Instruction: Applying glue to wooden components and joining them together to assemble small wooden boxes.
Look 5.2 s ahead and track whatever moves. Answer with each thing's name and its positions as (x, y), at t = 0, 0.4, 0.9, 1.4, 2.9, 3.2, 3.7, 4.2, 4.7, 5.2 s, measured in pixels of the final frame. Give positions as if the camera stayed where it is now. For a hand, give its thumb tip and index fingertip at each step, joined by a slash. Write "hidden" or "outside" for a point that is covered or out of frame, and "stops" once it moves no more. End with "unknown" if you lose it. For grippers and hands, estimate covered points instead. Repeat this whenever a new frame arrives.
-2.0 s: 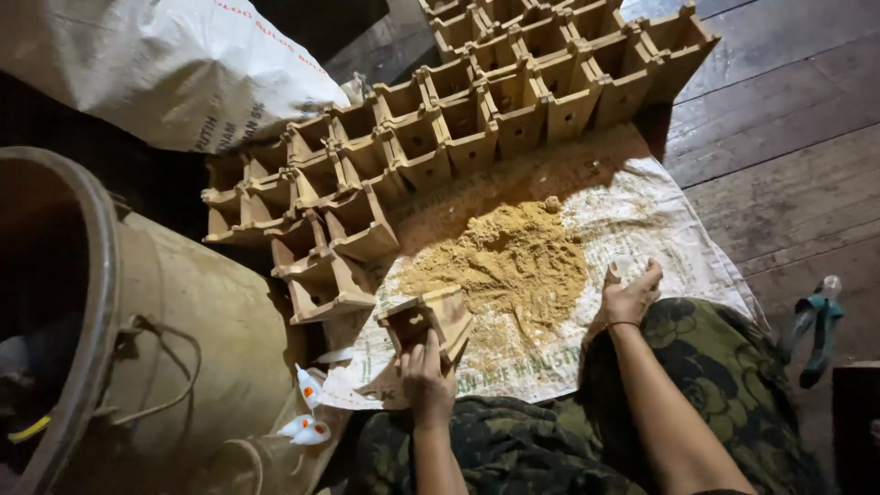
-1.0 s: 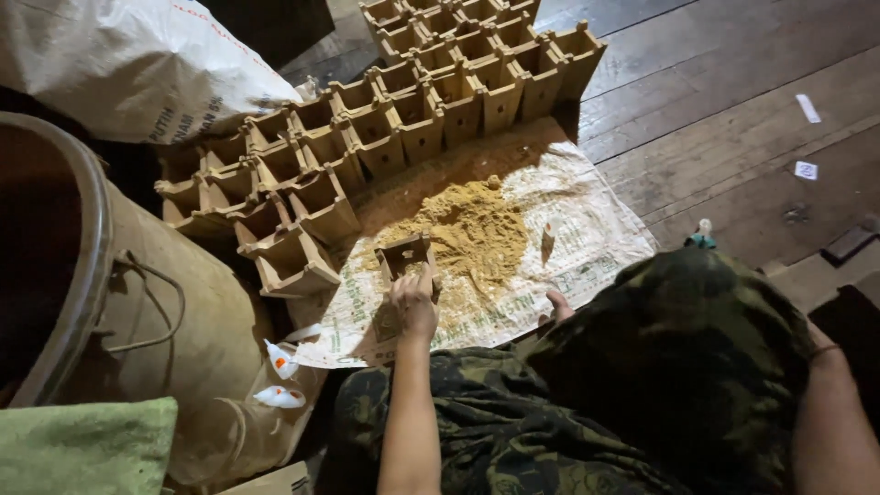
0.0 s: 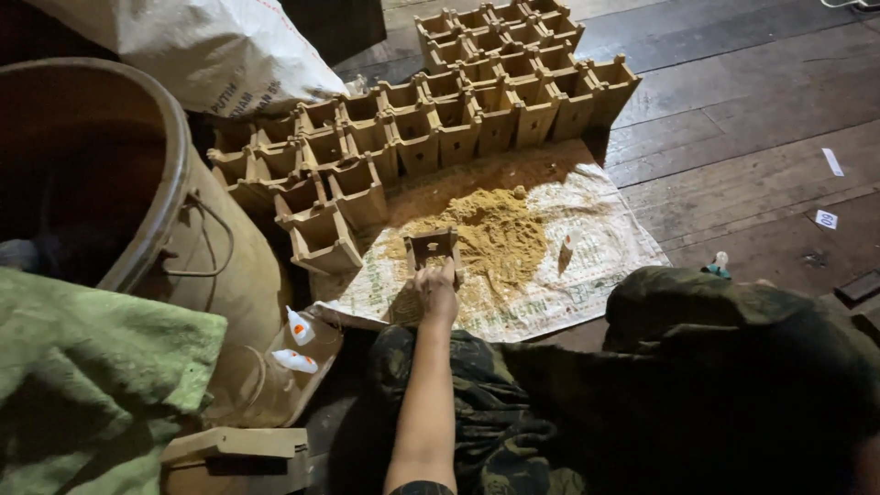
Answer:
small tapered wooden box: (433, 256) (433, 262) (433, 267) (431, 271) (430, 281) (429, 287) (429, 282) (418, 279) (416, 277) (413, 265)
left hand: (452, 284)/(449, 258) (446, 298)/(447, 265) (449, 296)/(449, 269) (444, 306)/(448, 280) (450, 318)/(441, 290) (454, 327)/(442, 294) (453, 320)/(445, 298) (442, 315)/(431, 303) (434, 306)/(427, 298) (428, 290)/(424, 289)
right hand: (823, 299)/(804, 305) (732, 245)/(723, 244) unknown

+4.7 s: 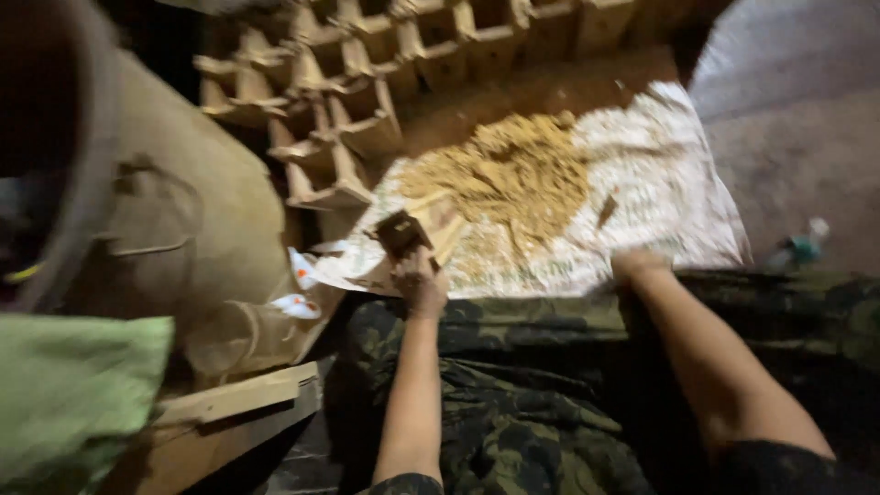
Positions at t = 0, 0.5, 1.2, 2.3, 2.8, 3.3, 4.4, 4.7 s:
small tapered wooden box: (418, 231) (416, 216) (417, 214) (422, 213) (421, 215) (420, 216) (412, 216) (412, 219)
left hand: (437, 264)/(430, 256) (432, 246)/(427, 245) (432, 237)/(428, 249) (436, 236)/(437, 244) (435, 240)/(436, 244) (434, 239)/(434, 249) (427, 237)/(426, 247) (435, 249)/(430, 251)
right hand: (615, 283)/(613, 277) (678, 306)/(680, 290) (658, 394)/(654, 376) (628, 332)/(641, 333) (591, 311)/(590, 306) (577, 320)/(602, 317) (601, 275)/(605, 274) (558, 231)/(564, 228)

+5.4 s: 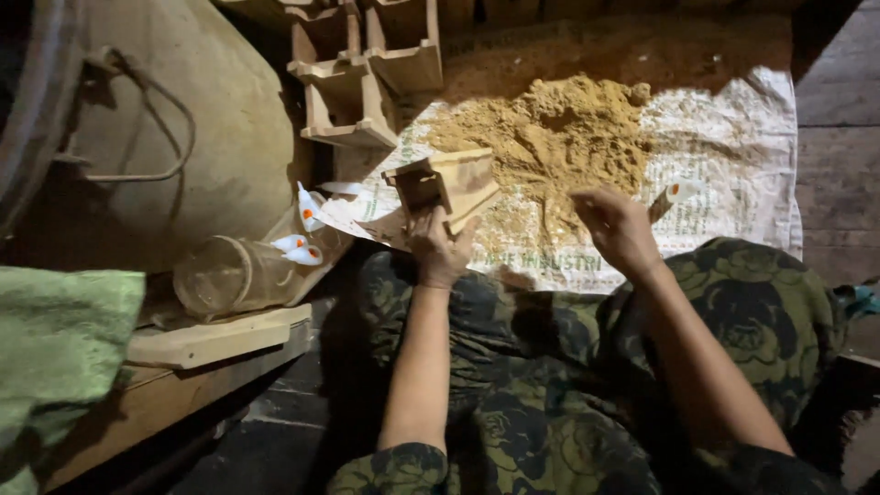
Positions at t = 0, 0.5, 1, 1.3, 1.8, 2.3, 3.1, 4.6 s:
small tapered wooden box: (445, 188) (501, 207) (549, 232) (529, 226) (506, 199) (508, 194) (514, 195) (515, 195)
left hand: (482, 217)/(452, 224) (464, 223)/(464, 214) (488, 225)/(501, 235) (501, 239)/(491, 216) (486, 208)/(469, 198) (487, 196)/(481, 200) (483, 205)/(469, 193) (478, 211)/(472, 188)
right hand: (573, 208)/(567, 196) (566, 244)/(570, 208) (603, 201)/(592, 223) (600, 197)/(578, 208) (592, 183)/(593, 177) (578, 202)/(585, 198) (549, 213)/(561, 201) (562, 204)/(569, 185)

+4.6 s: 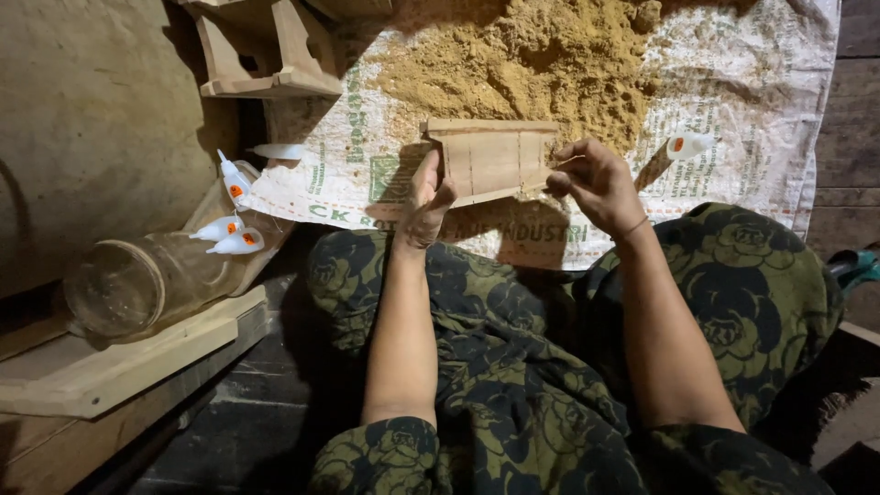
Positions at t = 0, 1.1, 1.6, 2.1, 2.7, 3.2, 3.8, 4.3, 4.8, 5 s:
left hand: (447, 186)/(440, 152) (448, 186)/(453, 160) (443, 191)/(447, 158) (459, 185)/(434, 155) (423, 181)/(438, 166) (416, 178)/(444, 165) (417, 172)/(443, 159) (437, 178)/(446, 154) (461, 187)/(445, 152) (460, 189)/(452, 159)
right hand: (547, 180)/(556, 155) (523, 181)/(555, 154) (512, 182)/(550, 150) (576, 153)/(579, 146) (528, 176)/(535, 185) (483, 223)/(488, 191) (494, 218)/(505, 183) (579, 165)/(585, 158) (561, 164)/(568, 176) (498, 182)/(500, 184)

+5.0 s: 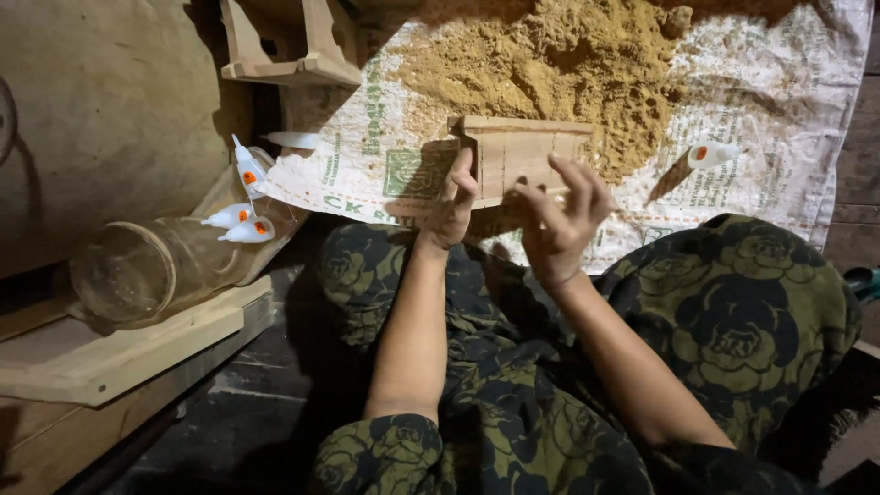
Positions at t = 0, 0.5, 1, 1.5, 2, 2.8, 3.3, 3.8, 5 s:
left hand: (474, 187)/(466, 156) (459, 176)/(467, 145) (454, 181)/(470, 152) (461, 183)/(470, 151) (453, 181)/(472, 152) (450, 180)/(465, 151) (451, 182)/(466, 153) (436, 174)/(453, 150) (451, 182)/(450, 156)
right hand: (517, 181)/(519, 184) (486, 225)/(487, 197) (591, 171)/(585, 162) (580, 161)/(593, 151) (555, 165)/(556, 178) (479, 226)/(479, 197) (588, 163)/(581, 155) (598, 147)/(607, 128) (573, 171)/(579, 154)

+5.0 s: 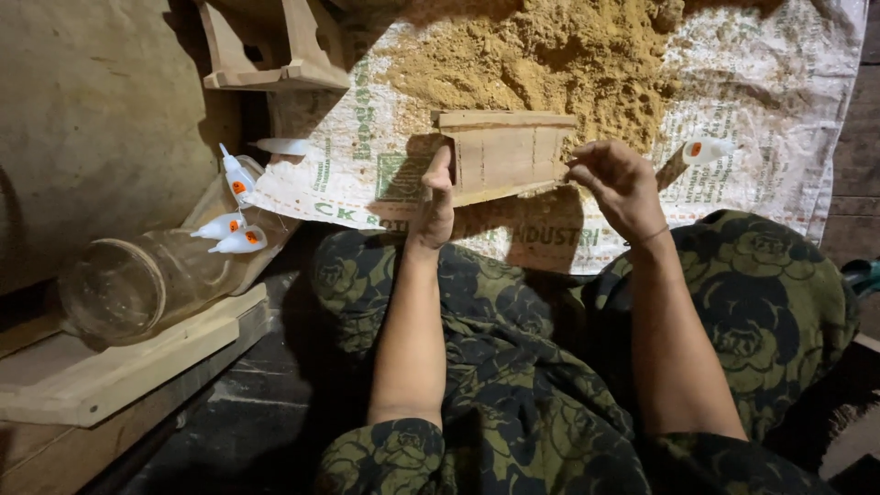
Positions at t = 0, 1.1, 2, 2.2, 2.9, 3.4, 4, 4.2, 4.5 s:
left hand: (445, 186)/(444, 158) (449, 182)/(440, 150) (435, 179)/(461, 138) (429, 189)/(445, 158) (437, 182)/(442, 155) (446, 183)/(450, 158) (443, 176)/(447, 145) (443, 188)/(444, 158) (439, 188)/(447, 156)
right hand: (567, 174)/(573, 156) (538, 185)/(542, 161) (460, 229)/(449, 199) (505, 201)/(502, 192) (584, 162)/(592, 165) (527, 182)/(566, 147) (543, 149)/(561, 143) (532, 157)/(559, 139) (568, 143)/(583, 137)

